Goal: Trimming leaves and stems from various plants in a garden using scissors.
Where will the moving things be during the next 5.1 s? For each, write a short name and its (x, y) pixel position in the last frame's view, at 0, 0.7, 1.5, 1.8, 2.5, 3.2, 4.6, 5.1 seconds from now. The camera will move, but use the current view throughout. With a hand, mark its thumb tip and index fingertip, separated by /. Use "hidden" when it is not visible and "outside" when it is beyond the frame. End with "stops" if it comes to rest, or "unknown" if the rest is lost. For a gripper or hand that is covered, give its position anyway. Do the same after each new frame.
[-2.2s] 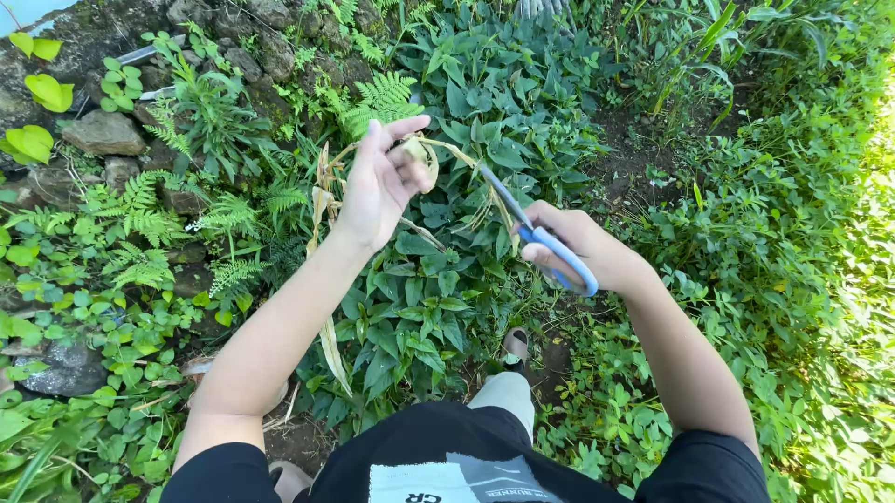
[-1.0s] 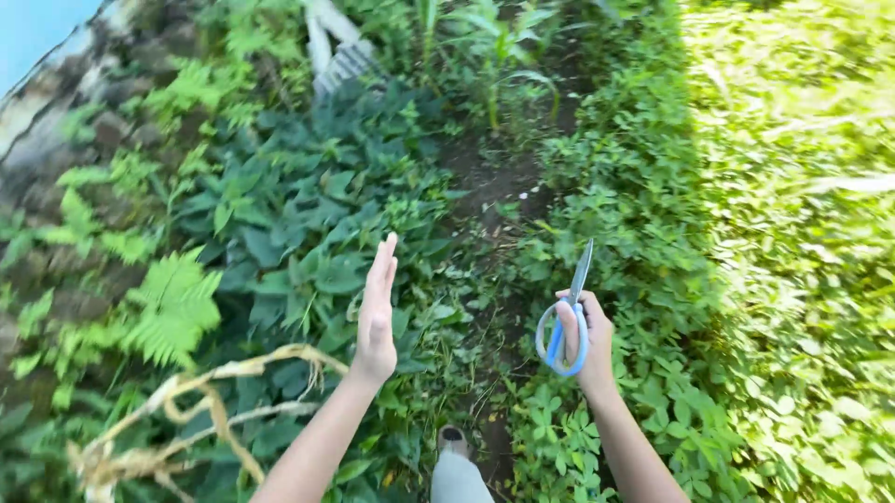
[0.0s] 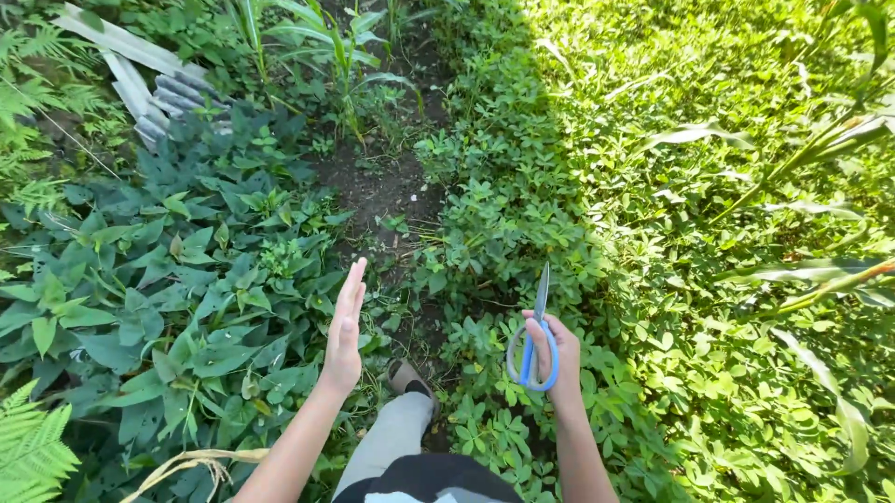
blue-handled scissors: (536, 333) (540, 274) (504, 175) (458, 133) (364, 58) (390, 42) outside outside
left hand: (348, 315)/(353, 263) (391, 219)/(399, 188) (279, 177)/(284, 153) (197, 205)/(189, 185) (203, 155)/(175, 155) (237, 98)/(212, 102) (189, 1)/(184, 9) outside
right hand: (531, 322)/(525, 316) (532, 265)/(531, 258) (495, 168)/(493, 154) (446, 130)/(444, 116) (360, 66)/(350, 44) (386, 40)/(380, 32) outside outside

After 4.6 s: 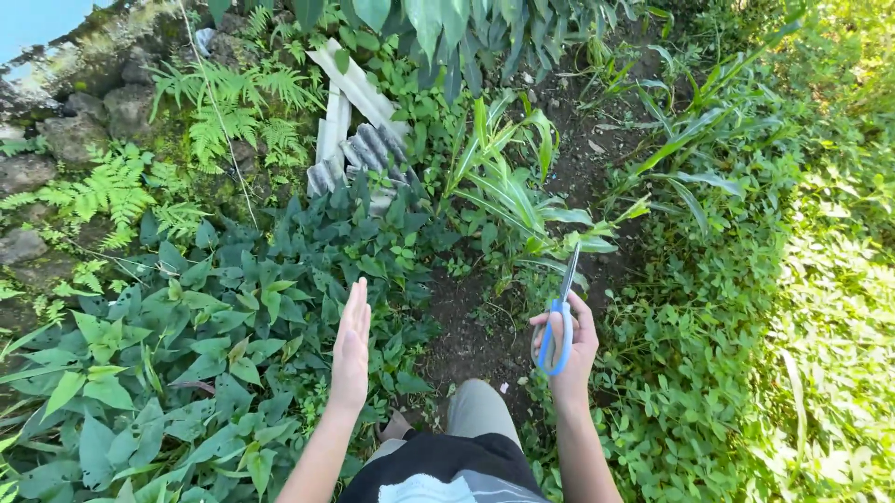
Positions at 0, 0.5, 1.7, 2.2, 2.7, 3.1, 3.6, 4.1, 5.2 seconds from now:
blue-handled scissors: (561, 313) (529, 218) (509, 129) (507, 107) (504, 93) (508, 50) (510, 29) (510, 24) (509, 14)
large cassava leaf: (420, 17) (420, 17) (420, 17) outside outside outside outside outside outside
left hand: (350, 327)/(355, 282) (338, 278)/(330, 242) (340, 67)/(324, 39) outside outside outside outside outside outside/(401, 2)
right hand: (554, 313)/(563, 289) (524, 220)/(523, 201) (507, 143)/(500, 104) (528, 136)/(484, 86) (516, 137)/(477, 94) (525, 90)/(474, 54) (527, 68)/(481, 41) (524, 64)/(477, 35) (529, 59)/(476, 27)

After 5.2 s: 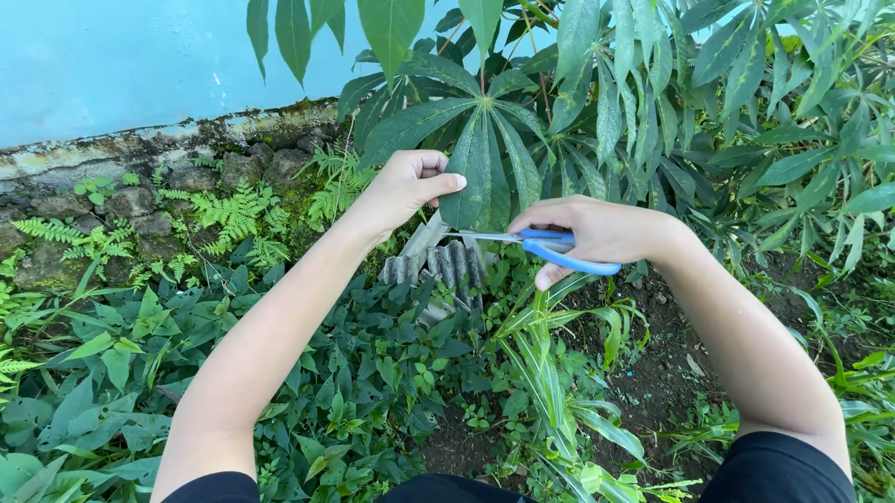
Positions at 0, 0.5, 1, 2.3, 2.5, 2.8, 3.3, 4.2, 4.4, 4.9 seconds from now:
blue-handled scissors: (540, 243) (530, 242) (528, 250) (533, 248) (537, 253) (546, 251) (547, 254) (563, 244) stops
left hand: (463, 180)/(453, 191) (464, 183)/(449, 195) (460, 180)/(447, 192) (469, 177)/(465, 186) (473, 176)/(463, 185) (485, 179)/(474, 188) (492, 181)/(484, 188) (476, 193)/(478, 199) stops
right hand: (540, 293)/(508, 239) (529, 290)/(502, 237) (526, 298)/(503, 245) (528, 297)/(510, 247) (530, 305)/(513, 242) (535, 304)/(522, 240) (534, 296)/(526, 247) (566, 295)/(537, 242) (561, 292)/(532, 238) (554, 284)/(529, 245)

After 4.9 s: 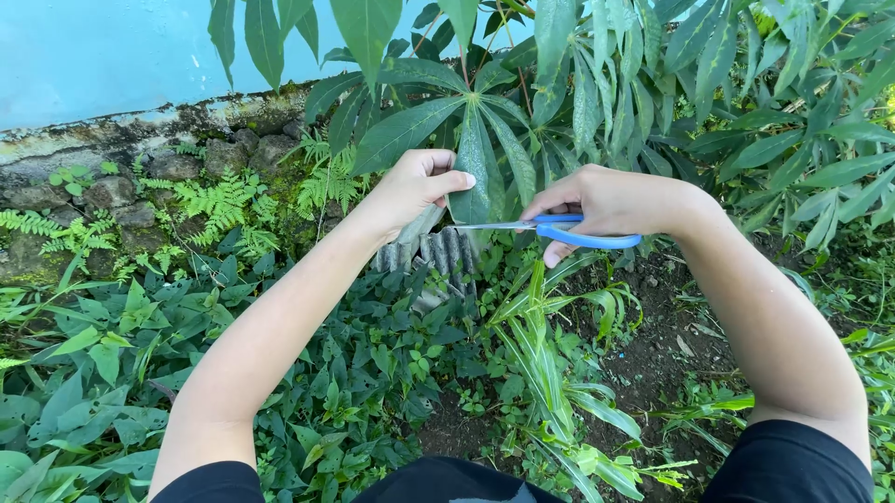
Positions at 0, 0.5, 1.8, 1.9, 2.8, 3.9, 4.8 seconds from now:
blue-handled scissors: (551, 228) (552, 246) (551, 242) (552, 237) (548, 240) (551, 232) (554, 243)
right hand: (550, 269)/(524, 230) (546, 292)/(527, 242) (541, 288)/(524, 241) (539, 282)/(527, 238) (531, 276)/(525, 244) (543, 280)/(529, 236) (546, 293)/(530, 248)

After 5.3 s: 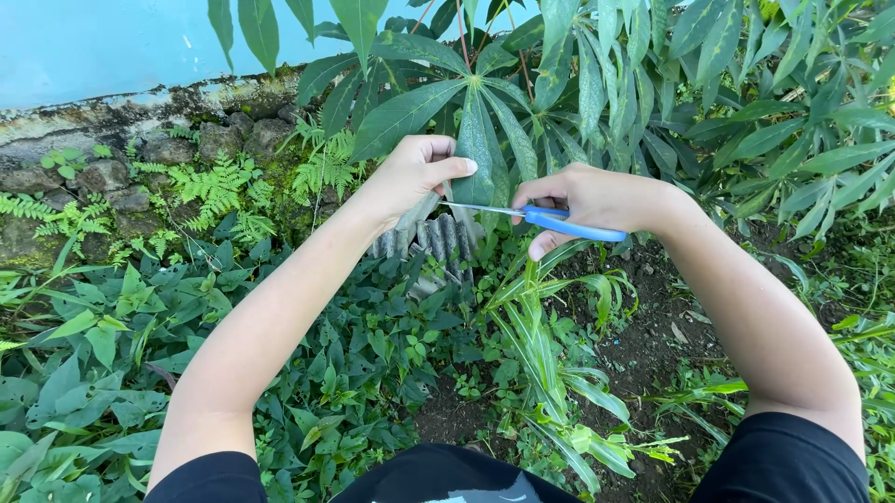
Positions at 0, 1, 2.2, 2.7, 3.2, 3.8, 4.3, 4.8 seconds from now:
blue-handled scissors: (540, 218) (556, 221) (554, 249) (590, 294) (600, 344) (593, 379) (599, 312) (587, 231)
large cassava leaf: (474, 120) (466, 132) (444, 104) (440, 93) stops
left hand: (473, 164)/(472, 172) (466, 178)/(462, 185) (442, 148)/(441, 160) (359, 185)/(383, 190) (437, 280)/(443, 280) (510, 152)/(522, 155) (517, 127)/(517, 137) (521, 145)/(510, 158)
right hand: (531, 264)/(518, 226) (554, 264)/(525, 224) (545, 278)/(532, 250) (579, 318)/(564, 291) (584, 357)/(583, 333) (581, 386)/(576, 371) (589, 333)/(578, 301) (579, 261)/(565, 226)

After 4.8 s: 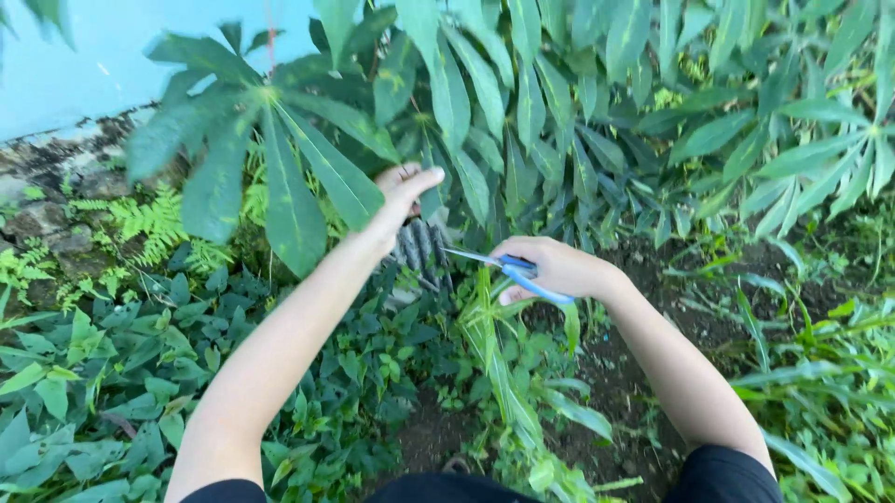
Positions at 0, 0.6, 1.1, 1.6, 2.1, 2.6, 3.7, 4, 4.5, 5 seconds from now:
blue-handled scissors: (512, 270) (496, 256) (502, 250) (503, 253) (503, 257) (507, 266) (501, 267) (501, 259) (492, 253) (494, 256)
left hand: (438, 174)/(429, 188) (447, 184)/(438, 187) (447, 189)/(439, 191) (448, 190)/(439, 192) (450, 190)/(443, 191) (448, 188)/(441, 191) (440, 201)/(437, 203) stops
right hand: (502, 307)/(491, 264) (488, 296)/(477, 252) (492, 289)/(482, 253) (493, 288)/(487, 259) (492, 291)/(488, 263) (499, 304)/(488, 267) (495, 304)/(487, 271) (495, 300)/(484, 264) stops

